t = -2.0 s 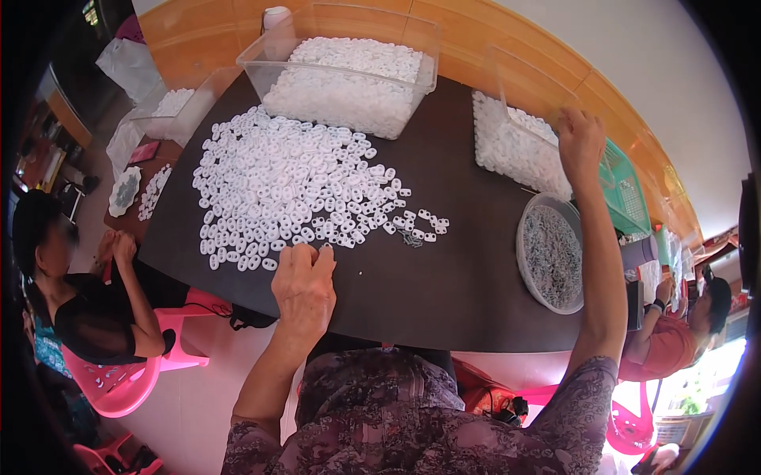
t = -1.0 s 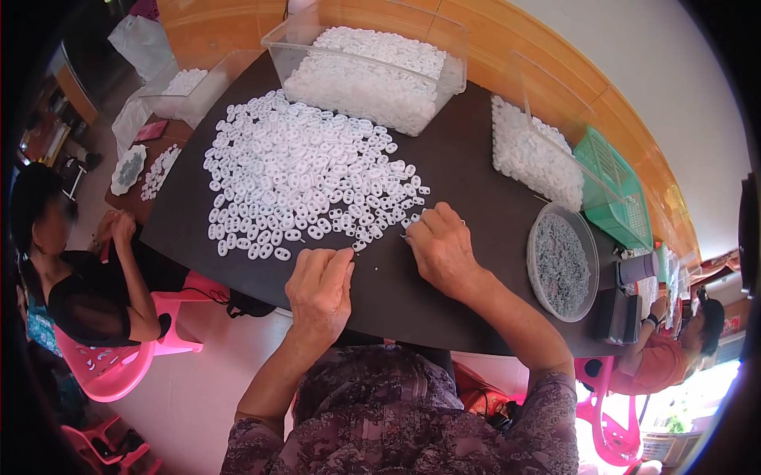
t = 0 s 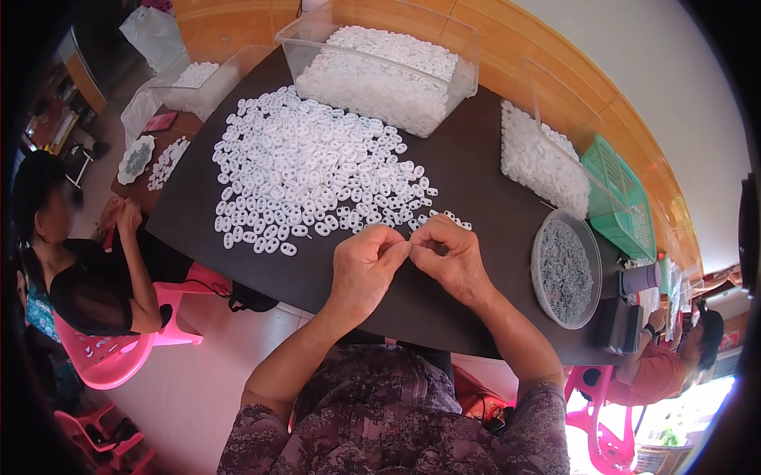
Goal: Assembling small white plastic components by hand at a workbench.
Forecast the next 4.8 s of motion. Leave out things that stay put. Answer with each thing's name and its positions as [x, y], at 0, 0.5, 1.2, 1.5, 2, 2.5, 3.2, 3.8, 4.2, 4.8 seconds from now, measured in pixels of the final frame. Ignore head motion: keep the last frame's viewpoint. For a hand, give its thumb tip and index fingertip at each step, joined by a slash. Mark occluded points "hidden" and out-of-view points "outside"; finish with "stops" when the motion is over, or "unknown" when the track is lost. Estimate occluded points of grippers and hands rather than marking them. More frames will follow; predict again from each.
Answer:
small white plastic insert: hidden hidden hidden hidden hidden hidden [367, 243] [373, 254] [378, 263] [378, 266]
left hand: [405, 246]/[399, 247] [405, 243]/[404, 250] [401, 242]/[403, 244] [403, 243]/[402, 247] [406, 243]/[405, 247] [408, 250]/[406, 250] [341, 240]/[342, 232] [359, 249]/[358, 245] [384, 269]/[386, 251] [383, 272]/[384, 262]
right hand: [414, 252]/[418, 249] [417, 249]/[415, 246] [416, 248]/[413, 250] [419, 246]/[415, 250] [418, 242]/[419, 244] [422, 242]/[418, 245] [438, 236]/[437, 237] [422, 251]/[421, 252] [402, 267]/[402, 265] [400, 277]/[399, 273]

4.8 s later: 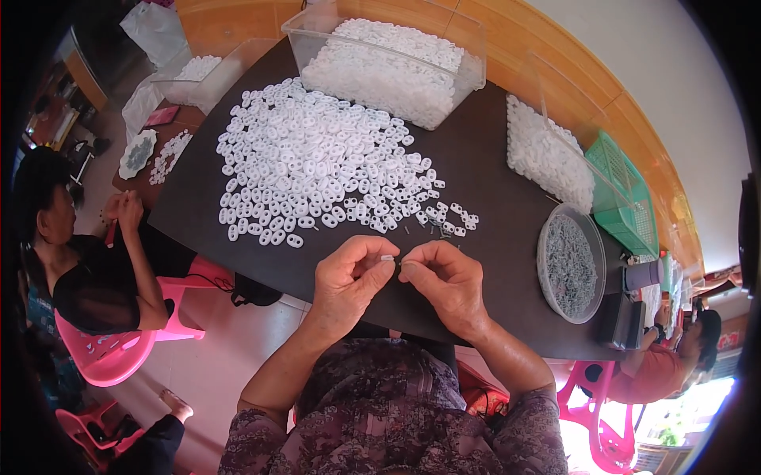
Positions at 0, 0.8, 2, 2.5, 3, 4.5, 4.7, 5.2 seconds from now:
small white plastic insert: [386, 258] [389, 267] [359, 259] [357, 258] [382, 260] [390, 261] [395, 266] [396, 274]
white oval two-hole plastic shell: hidden hidden hidden [361, 213] [398, 236] [391, 251] [395, 256] [396, 264]
small metal spring: [402, 262] [396, 268] [367, 256] [366, 255] [387, 252] hidden hidden hidden
left hand: [392, 264]/[393, 254] [390, 266]/[393, 262] [353, 256]/[362, 244] [353, 255]/[360, 242] [377, 256]/[379, 240] [384, 259]/[387, 236] [386, 262]/[390, 242] [385, 274]/[388, 252]
right hand: [409, 268]/[408, 265] [403, 271]/[402, 268] [382, 208]/[364, 202] [372, 214]/[367, 205] [408, 234]/[403, 224] [395, 274]/[395, 246] [399, 275]/[402, 245] [395, 282]/[404, 252]

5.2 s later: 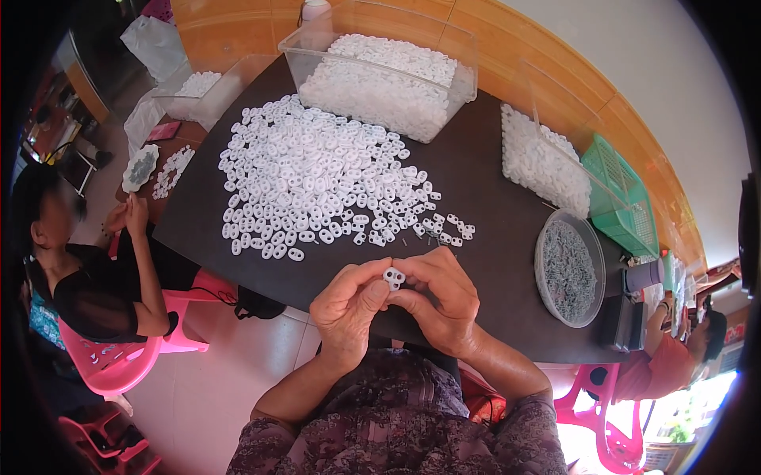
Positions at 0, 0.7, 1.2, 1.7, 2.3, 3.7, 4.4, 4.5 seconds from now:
white oval two-hole plastic shell: [394, 275] [391, 284] [386, 285] [393, 286] [393, 300] hidden hidden hidden
left hand: [383, 285]/[385, 264] [383, 296]/[383, 271] [374, 293]/[377, 273] [380, 294]/[382, 271] [384, 306]/[385, 289] [360, 249]/[356, 247] [383, 268]/[389, 263] [384, 268]/[389, 262]
right hand: [393, 292]/[401, 264] [387, 300]/[397, 271] [382, 304]/[393, 270] [382, 304]/[398, 273] [384, 306]/[399, 285] [405, 246]/[410, 242] [404, 269]/[407, 261] [405, 269]/[407, 262]

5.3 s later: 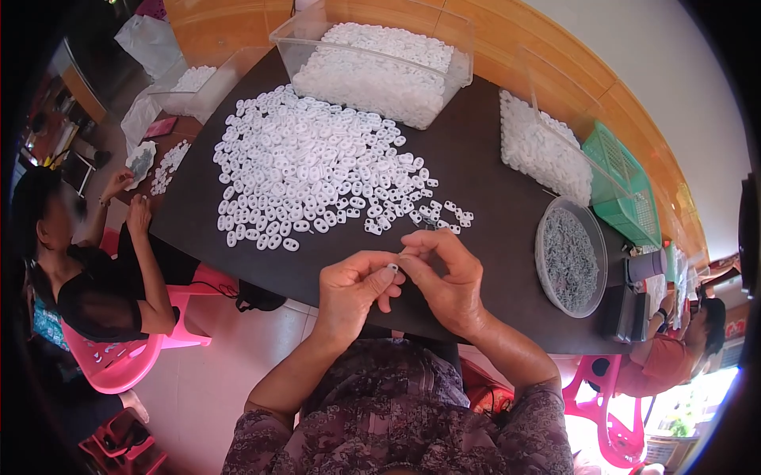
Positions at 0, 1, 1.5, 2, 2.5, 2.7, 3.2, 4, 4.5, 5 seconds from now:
small white plastic insert: [394, 267] [390, 274] [382, 266] [382, 266] [378, 266] [365, 262] [361, 261] [357, 250] [371, 256] [376, 261]
small metal spring: hidden [396, 277] [387, 269] [385, 269] [382, 270] [375, 261] [370, 261] [375, 258] stops
left hand: [391, 268]/[399, 259] [388, 273]/[394, 268] [380, 266]/[386, 261] [381, 267]/[386, 259] [372, 267]/[379, 258] [360, 262]/[366, 252] [355, 261]/[361, 252] [350, 249]/[357, 242] [363, 254]/[368, 246] [368, 256]/[369, 249]
right hand: [405, 259]/[409, 246] [402, 279]/[402, 260] [393, 272]/[395, 257] [392, 268]/[396, 266] [393, 260]/[394, 256] [401, 226]/[397, 218] [391, 212]/[380, 208] [394, 252]/[385, 236] [398, 250]/[391, 244] [397, 249]/[387, 235]

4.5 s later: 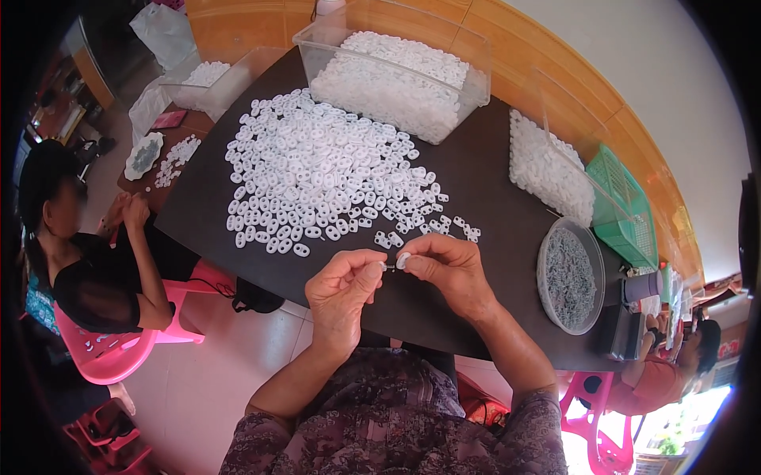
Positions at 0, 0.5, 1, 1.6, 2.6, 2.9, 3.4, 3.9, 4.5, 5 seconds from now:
small white plastic insert: [383, 266] [387, 271] hidden hidden [389, 276] [389, 278] [388, 281] [389, 285] [383, 286] [386, 293]
white oval two-hole plastic shell: [403, 260] [402, 258] [397, 259] [394, 261] [390, 266] [390, 269] [389, 272] [389, 277] [383, 276] [387, 283]
right hand: [409, 262]/[401, 256] [408, 261]/[398, 247] [406, 262]/[397, 249] [402, 264]/[395, 252] [393, 287]/[394, 258] [395, 285]/[397, 258] [393, 289]/[397, 260] [391, 291]/[396, 263] [384, 297]/[390, 262] [380, 299]/[390, 270]

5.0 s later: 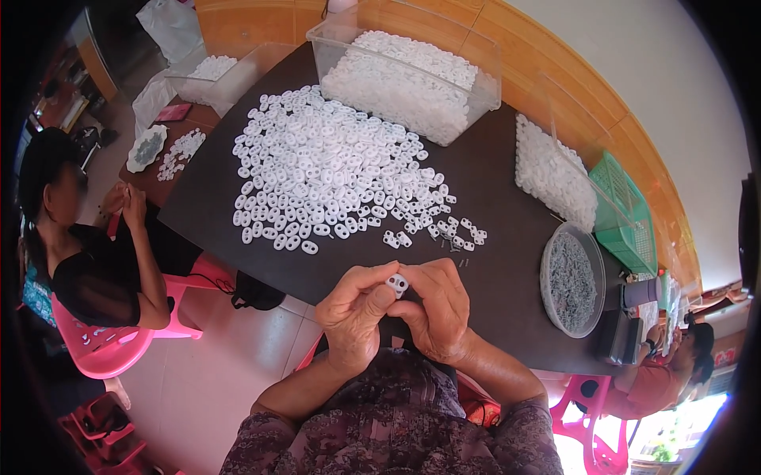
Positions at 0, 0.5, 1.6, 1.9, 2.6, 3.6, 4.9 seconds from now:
white oval two-hole plastic shell: [397, 283] [402, 291] [508, 211] hidden hidden hidden hidden
left hand: [386, 290]/[390, 266] [388, 300]/[394, 275] [377, 259]/[382, 244] [383, 251]/[395, 241] [385, 248]/[386, 251] [410, 277]/[415, 267] [405, 285]/[408, 275]
right hand: [390, 298]/[402, 269] [390, 305]/[406, 276] [515, 217]/[515, 211] [599, 144]/[601, 139] [473, 267]/[473, 259] [430, 285]/[430, 271] [418, 290]/[421, 276]

